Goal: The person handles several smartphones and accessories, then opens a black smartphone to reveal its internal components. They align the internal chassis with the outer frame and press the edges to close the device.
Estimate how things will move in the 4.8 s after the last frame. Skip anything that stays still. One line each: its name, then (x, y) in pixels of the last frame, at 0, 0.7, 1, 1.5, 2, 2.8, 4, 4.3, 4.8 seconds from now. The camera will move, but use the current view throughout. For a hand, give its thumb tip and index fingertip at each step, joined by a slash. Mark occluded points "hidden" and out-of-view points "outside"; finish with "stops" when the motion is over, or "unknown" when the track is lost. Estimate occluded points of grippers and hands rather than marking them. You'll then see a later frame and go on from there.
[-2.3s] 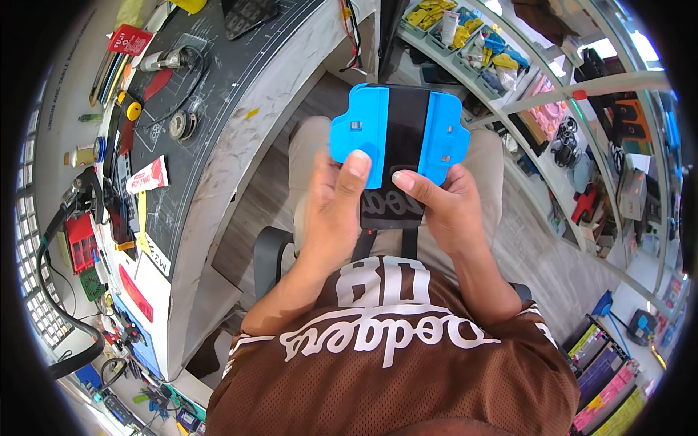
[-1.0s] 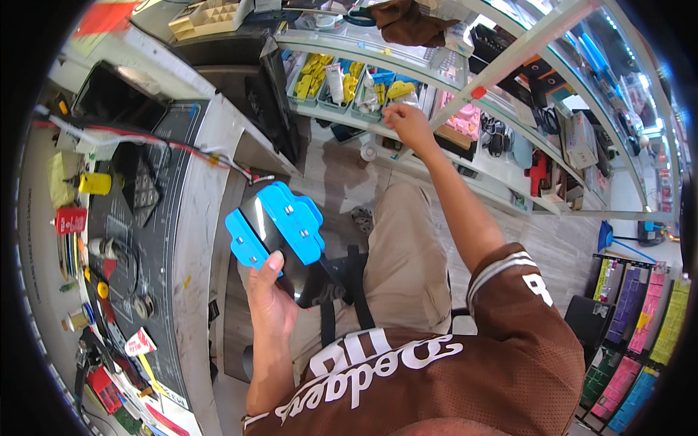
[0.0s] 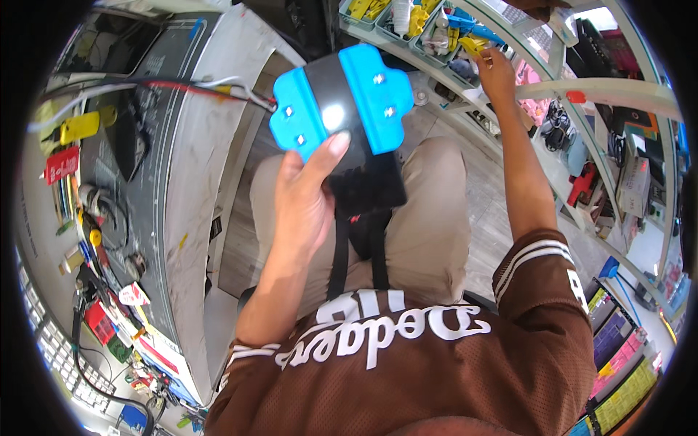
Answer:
black phone with blue clamps: (349, 129) (357, 234) (327, 299) (320, 400) (318, 388) (357, 255) (511, 251) (543, 235) (486, 203)
yellow plastic clamp: (473, 46) (442, 269) (406, 308) (395, 315) (397, 309) (378, 322) (500, 235) (553, 197) (490, 161)
left hand: (337, 137)/(337, 120) (311, 246)/(323, 173) (269, 325)/(263, 250) outside/(233, 403) (281, 428)/(250, 370) (344, 271)/(340, 224) (527, 133)/(533, 224) (502, 204)/(536, 227) (482, 226)/(474, 186)
right hand: (474, 57)/(482, 52) (467, 292)/(459, 278) (430, 331)/(424, 312) (419, 341)/(416, 321) (420, 339)/(417, 317) (416, 278)/(397, 258) (539, 278)/(522, 231) (555, 267)/(554, 226) (503, 241)/(500, 205)

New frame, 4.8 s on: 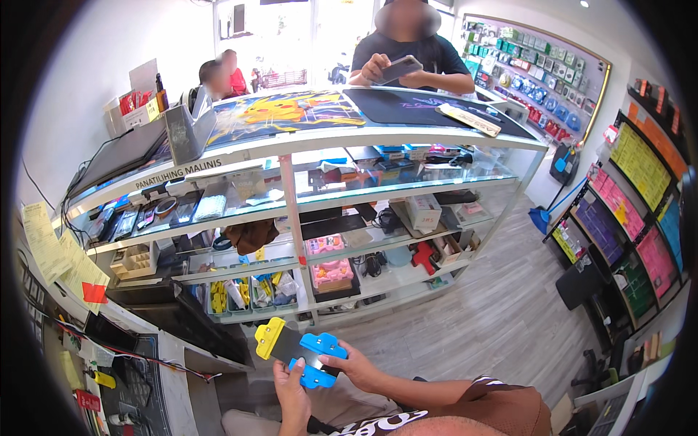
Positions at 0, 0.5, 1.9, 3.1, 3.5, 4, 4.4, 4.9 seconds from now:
black phone with blue clamps: (299, 352) (305, 349) (272, 297) (350, 232) stops
yellow plastic clamp: (268, 337) (280, 327) (269, 267) (344, 214) stops
left hand: (301, 361)/(290, 350) (308, 356)/(297, 343) (268, 296)/(267, 289) (351, 230)/(340, 231) (352, 232)/(331, 225) (360, 256)/(341, 223) (357, 257)/(339, 224) (280, 341)/(280, 336)
right hand: (322, 357)/(320, 346) (327, 348)/(323, 345) (331, 352)/(329, 352) (323, 373)/(325, 365) (324, 373)/(326, 364) (327, 371)/(327, 362) (325, 368)/(325, 361) (353, 319)/(351, 331)

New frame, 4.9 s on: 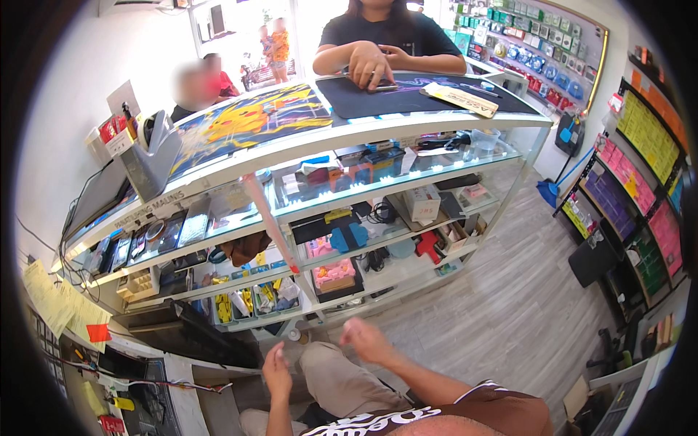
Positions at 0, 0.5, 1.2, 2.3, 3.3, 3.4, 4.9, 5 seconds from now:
smartphone with light blue back: (380, 86) (380, 86) (360, 89) (260, 412) (232, 426) (231, 427) outside outside
clear phone case: hidden hidden hidden (265, 411) (232, 428) (231, 430) outside outside
left hand: (280, 351)/(281, 345) (269, 384)/(284, 387) (271, 395)/(283, 397) (206, 386)/(267, 371) (185, 422)/(219, 395) (185, 424)/(213, 397) outside/(199, 410) outside/(200, 410)
right hand: (348, 328)/(348, 338) (403, 81)/(413, 88) (360, 95)/(379, 93) (228, 380)/(236, 367) (263, 425)/(240, 396) (261, 433)/(236, 405) (255, 422)/(239, 409) (255, 423)/(240, 410)

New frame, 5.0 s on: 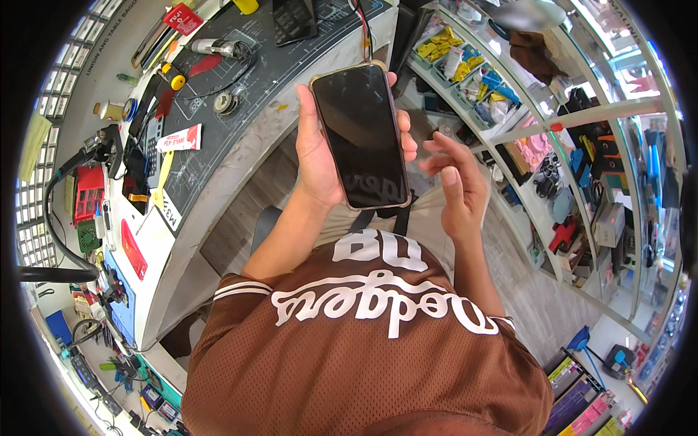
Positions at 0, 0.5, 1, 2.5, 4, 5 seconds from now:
smartphone with light blue back: (360, 136) (364, 141) (385, 122) (384, 140) (383, 135) (373, 141)
clear phone case: (360, 137) (364, 142) (385, 122) (384, 140) (383, 135) (373, 141)
left hand: (287, 88)/(397, 82) (299, 89)/(399, 83) (326, 76)/(406, 81) (328, 85)/(407, 93) (361, 98)/(375, 95) (356, 102)/(365, 92)
right hand: (443, 168)/(439, 137) (435, 173)/(424, 150) (409, 145)/(393, 146) (413, 163)/(405, 162) (429, 151)/(419, 136) (416, 155)/(410, 130)

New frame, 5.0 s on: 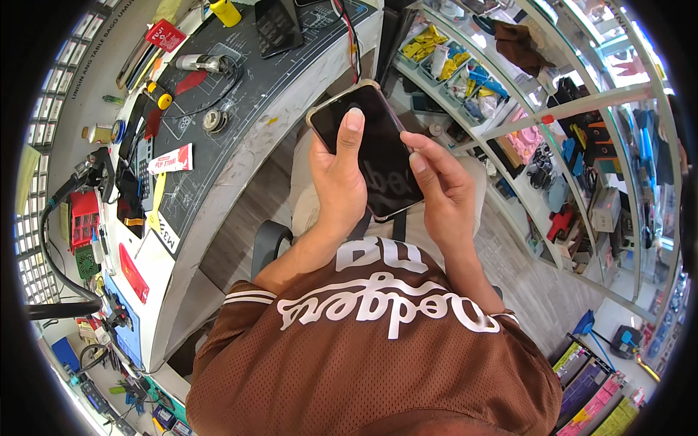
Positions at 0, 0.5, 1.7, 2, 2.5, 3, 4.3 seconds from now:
smartphone with light blue back: (369, 150) (364, 146) (411, 163) (424, 172) (428, 175) (451, 177) (626, 263)
clear phone case: (369, 150) (364, 146) (411, 163) (421, 172) (426, 175) (449, 174) hidden
left hand: (350, 113)/(357, 101) (345, 107)/(354, 97) (382, 120)/(396, 113) (388, 142)/(405, 131) (398, 150)/(413, 140) (430, 140)/(443, 146) unknown
right hand: (412, 161)/(405, 137) (409, 157)/(403, 134) (427, 159)/(422, 140) (423, 152)/(424, 156) (420, 165)/(439, 155) (444, 164)/(460, 150) (637, 297)/(656, 257)

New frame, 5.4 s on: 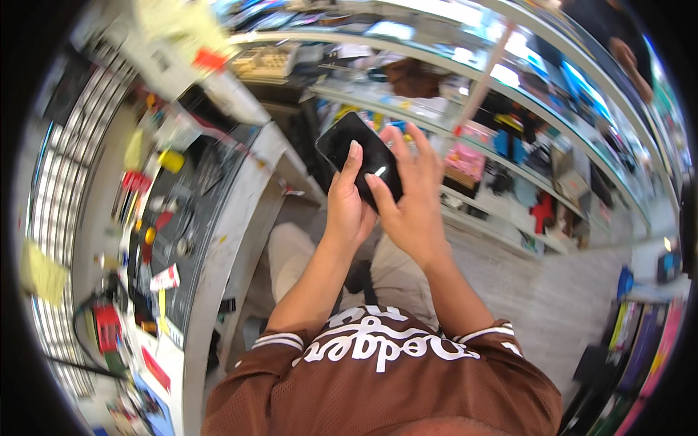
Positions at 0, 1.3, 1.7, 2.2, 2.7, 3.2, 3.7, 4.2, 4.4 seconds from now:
smartphone with light blue back: (362, 159) (257, 228) (259, 228) (251, 231) (250, 237) (229, 257) (205, 274) (289, 198) (325, 218)
left hand: (351, 145)/(376, 131) (201, 216)/(249, 193) (201, 216)/(252, 195) (198, 217)/(245, 198) (197, 223)/(246, 204) (183, 245)/(222, 228) (161, 274)/(190, 245) (259, 186)/(266, 163) (308, 185)/(310, 163)
right hand: (382, 175)/(403, 130) (280, 242)/(287, 238) (282, 245)/(288, 240) (321, 233)/(315, 230) (324, 235)/(318, 232) (328, 230)/(323, 228) (259, 262)/(250, 241) (308, 222)/(306, 213) (350, 208)/(317, 211)

